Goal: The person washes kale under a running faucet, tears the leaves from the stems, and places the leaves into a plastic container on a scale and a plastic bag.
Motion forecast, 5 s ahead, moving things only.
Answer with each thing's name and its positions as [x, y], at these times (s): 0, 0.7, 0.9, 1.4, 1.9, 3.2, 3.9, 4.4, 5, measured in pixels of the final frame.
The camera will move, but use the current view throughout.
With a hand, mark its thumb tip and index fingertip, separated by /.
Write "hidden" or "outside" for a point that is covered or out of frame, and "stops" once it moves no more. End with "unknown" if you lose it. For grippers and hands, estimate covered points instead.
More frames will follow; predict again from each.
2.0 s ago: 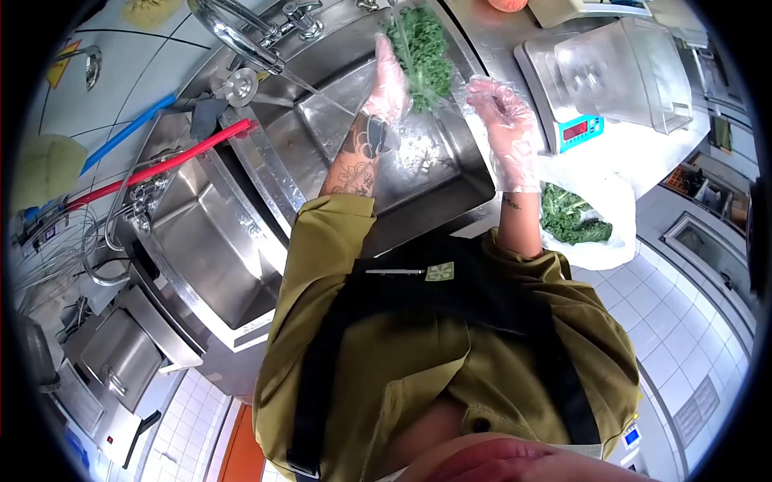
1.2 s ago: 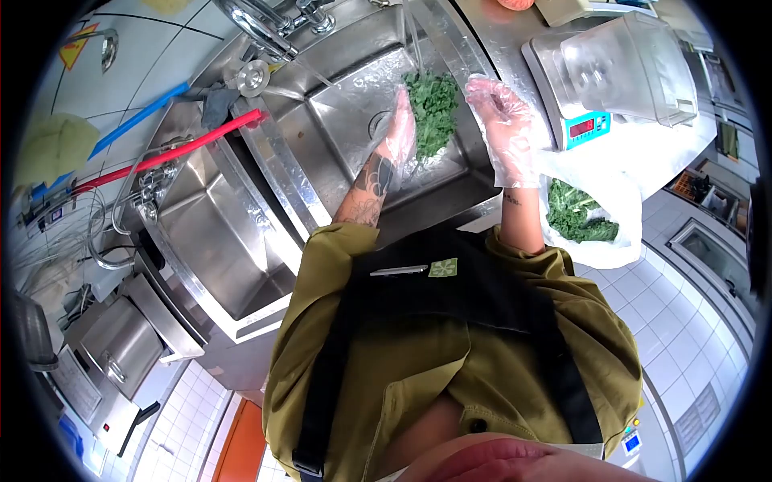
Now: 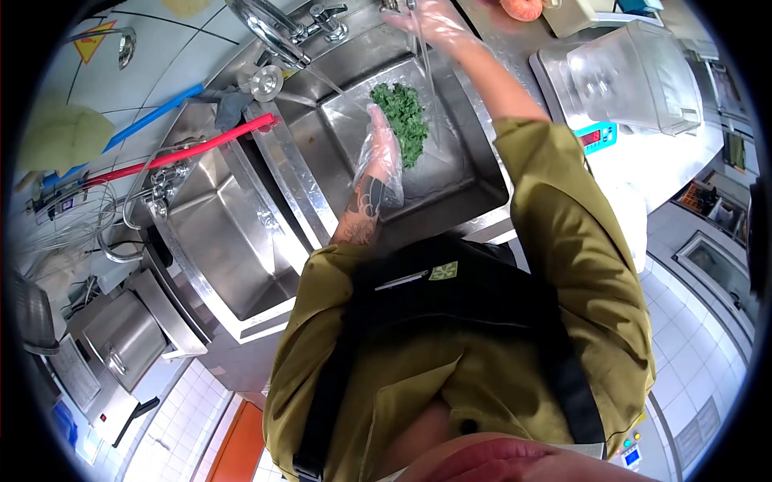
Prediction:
curly kale leaf: [403, 118] [409, 102] [419, 84] [421, 79] [422, 80] [433, 100] [455, 50] [446, 47] [430, 36]
left hand: [370, 105]/[408, 101] [371, 91]/[405, 90] [379, 71]/[412, 76] [380, 62]/[413, 66] [402, 50]/[419, 57] [411, 71]/[409, 64] [424, 74]/[420, 68] [411, 61]/[413, 58] [398, 60]/[395, 51]
right hand: [390, 13]/[405, 9] [385, 12]/[392, 9] [382, 10]/[393, 9] [384, 12]/[393, 18] [402, 16]/[413, 22] [442, 88]/[439, 75] [480, 29]/[486, 23] [468, 24]/[474, 15] [460, 14]/[465, 7]

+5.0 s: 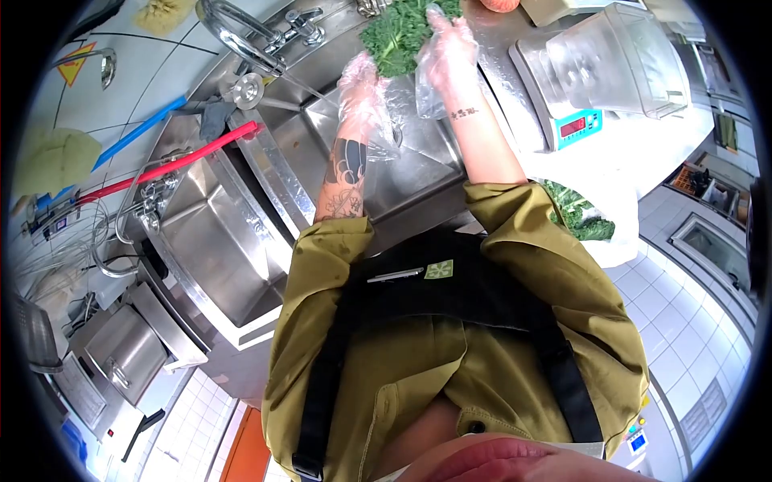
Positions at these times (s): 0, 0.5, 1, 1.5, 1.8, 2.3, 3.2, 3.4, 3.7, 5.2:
curly kale leaf: [404, 34] [402, 31] [388, 48] [411, 109] [365, 144] [403, 202] [459, 148] [500, 161] [499, 188] [551, 125]
left hand: [374, 59]/[372, 51] [402, 75]/[375, 30] [372, 67]/[411, 64] [391, 163]/[386, 124] [369, 142]/[365, 115] [398, 192]/[402, 153] [454, 143]/[448, 117] [513, 151]/[495, 119] [516, 164]/[493, 141] [579, 100]/[542, 104]
right hand: [433, 10]/[438, 2] [428, 5]/[428, 2] [463, 35]/[454, 30] [428, 64]/[421, 58] [370, 112]/[361, 97] [457, 175]/[431, 167] unknown

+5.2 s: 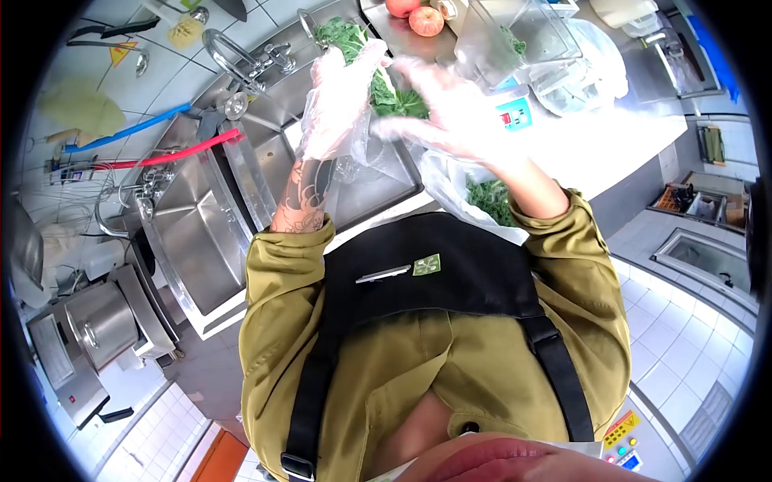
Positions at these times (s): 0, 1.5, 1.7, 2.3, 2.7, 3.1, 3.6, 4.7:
curly kale leaf: [376, 75] [388, 134] [418, 153] [442, 143] [449, 126] [422, 133] [394, 104] hidden
left hand: [381, 49]/[375, 66] [377, 93]/[381, 86] [385, 84]/[389, 76] [406, 67]/[415, 63] [419, 84]/[427, 83] [411, 91]/[417, 97] [373, 64]/[387, 67] [377, 162]/[379, 152]
right hand: [398, 112]/[410, 76] [419, 101]/[427, 98] [390, 116]/[404, 99] [421, 105]/[419, 93] [437, 77]/[447, 75] [423, 87]/[429, 85] [425, 93]/[435, 85] [570, 161]/[570, 153]

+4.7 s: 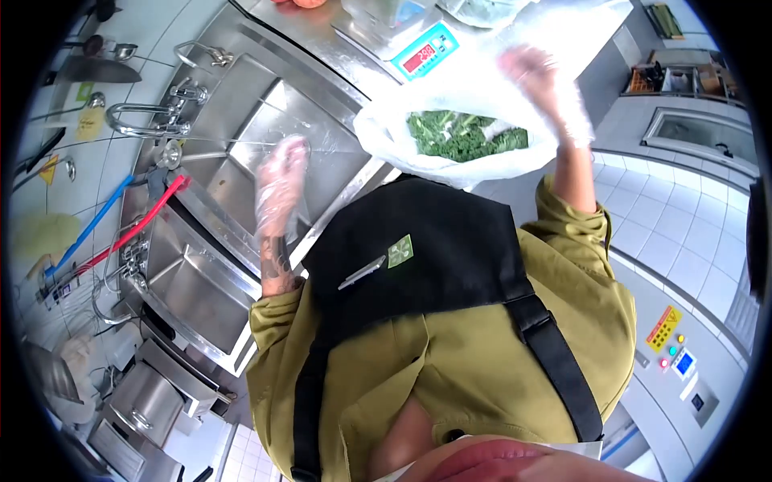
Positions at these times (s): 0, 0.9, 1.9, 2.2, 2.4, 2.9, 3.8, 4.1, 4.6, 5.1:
curly kale leaf: [464, 135] [445, 84] [235, 136] [230, 143] [224, 146] [223, 142] [232, 149] [227, 135] [221, 142] [207, 140]
left hand: [302, 151]/[301, 140] [374, 115]/[401, 111] [214, 143]/[212, 140] [200, 147]/[202, 146] [189, 150]/[196, 149] [184, 149]/[192, 145] [185, 145]/[187, 140] [193, 134]/[192, 133] [176, 138]/[187, 141] [189, 138]/[185, 141]
right hand: [504, 66]/[500, 58] [474, 113]/[472, 83] [203, 127]/[220, 119] [203, 124]/[214, 124] [203, 138]/[212, 130] [203, 134]/[214, 123] [186, 144]/[210, 134] [196, 122]/[222, 112] [188, 140]/[194, 114] [179, 127]/[188, 117]

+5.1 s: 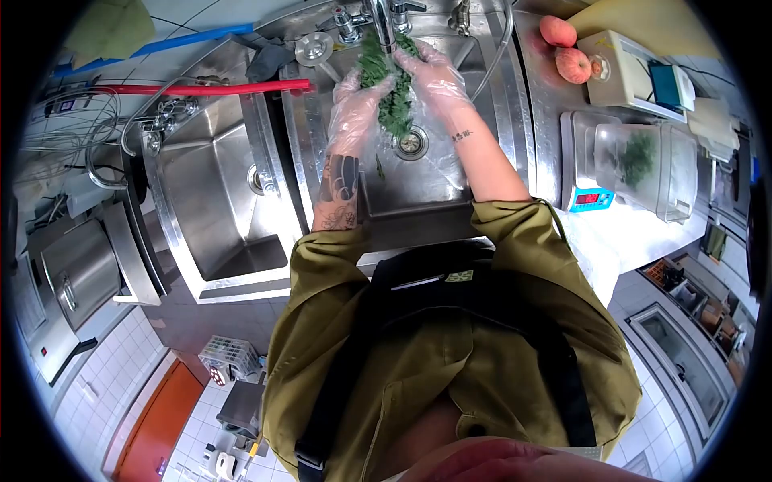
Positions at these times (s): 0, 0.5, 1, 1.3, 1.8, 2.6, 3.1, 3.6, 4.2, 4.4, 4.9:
curly kale leaf: [390, 87] [372, 62] [409, 48] [402, 44] [384, 32] [382, 58] [406, 66] [408, 98] [397, 115] [405, 107] [394, 59]
left hand: [396, 77]/[371, 65] [377, 61]/[360, 60] [402, 75]/[387, 66] [368, 65]/[367, 71] [371, 69]/[361, 65] [350, 101]/[343, 92] [380, 79]/[367, 70] [397, 83]/[397, 82] [375, 60]/[370, 65] [371, 53]/[377, 57] [387, 63]/[365, 60]
right hand: [394, 52]/[399, 46] [400, 66]/[410, 71] [425, 45]/[429, 48] [419, 40]/[426, 45] [389, 44]/[394, 39] [400, 62]/[399, 61] [425, 98]/[424, 77] [426, 81]/[440, 66] [393, 64]/[396, 73] [409, 53]/[416, 66] [408, 47]/[413, 39]

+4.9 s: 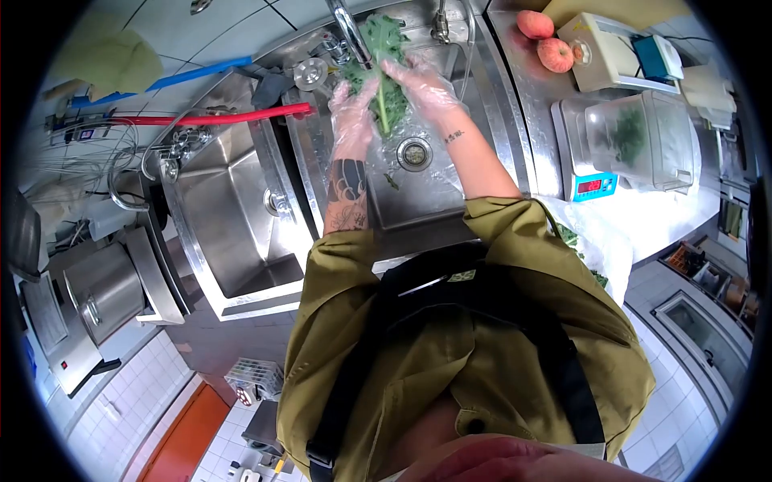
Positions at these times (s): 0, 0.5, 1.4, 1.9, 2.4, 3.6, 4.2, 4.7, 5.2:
curly kale leaf: [379, 75] [338, 52] [468, 86] [432, 70] [456, 67] [469, 107] [467, 116] [456, 123] [454, 116]
left hand: [373, 79]/[355, 79] [334, 75]/[330, 72] [453, 92]/[451, 83] [414, 84]/[405, 76] [437, 79]/[428, 68] [444, 69]/[459, 76] [459, 67]/[449, 68] [442, 75]/[438, 90] [437, 74]/[442, 84]
right hand: [386, 61]/[393, 53] [364, 68]/[359, 51] [477, 88]/[476, 83] [457, 72]/[447, 70] [485, 72]/[477, 67] [475, 120]/[472, 102] [476, 79]/[471, 78] [470, 110]/[461, 93] [465, 69]/[454, 68]

